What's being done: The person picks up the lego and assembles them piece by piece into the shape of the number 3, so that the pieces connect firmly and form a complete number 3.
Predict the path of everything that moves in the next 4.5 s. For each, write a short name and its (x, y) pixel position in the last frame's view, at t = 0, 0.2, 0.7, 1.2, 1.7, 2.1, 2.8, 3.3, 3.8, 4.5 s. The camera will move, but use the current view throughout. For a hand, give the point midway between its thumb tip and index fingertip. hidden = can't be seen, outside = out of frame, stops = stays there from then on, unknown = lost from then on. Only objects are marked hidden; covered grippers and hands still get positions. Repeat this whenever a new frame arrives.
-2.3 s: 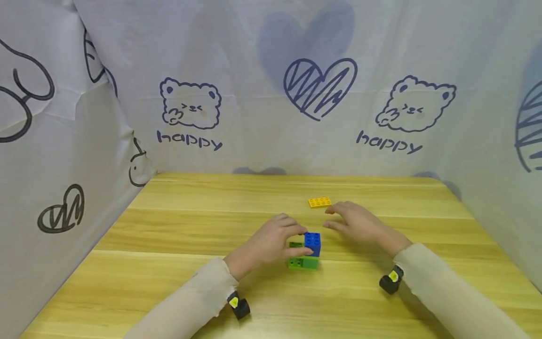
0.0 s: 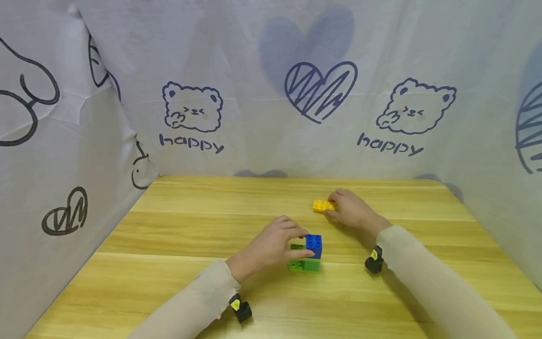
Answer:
yellow flat lego plate: (324, 205) (326, 205) (329, 206) (330, 210) (330, 217) (326, 228) (314, 238) (308, 237) stops
right hand: (323, 205) (324, 205) (327, 207) (327, 211) (327, 218) (324, 228) (313, 237) (308, 236) stops

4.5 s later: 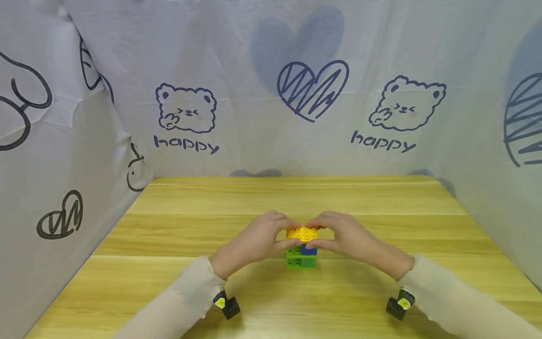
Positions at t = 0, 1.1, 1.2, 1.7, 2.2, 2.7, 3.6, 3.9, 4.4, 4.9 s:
yellow flat lego plate: (302, 234) (302, 236) (301, 236) (302, 235) (302, 236) (301, 236) (301, 231) (301, 226) stops
left hand: (298, 233) (297, 236) (297, 235) (293, 233) (287, 245) (288, 248) (288, 251) (288, 247) stops
right hand: (302, 234) (303, 234) (303, 234) (304, 235) (307, 248) (307, 248) (307, 247) (308, 237) (310, 228) (309, 232)

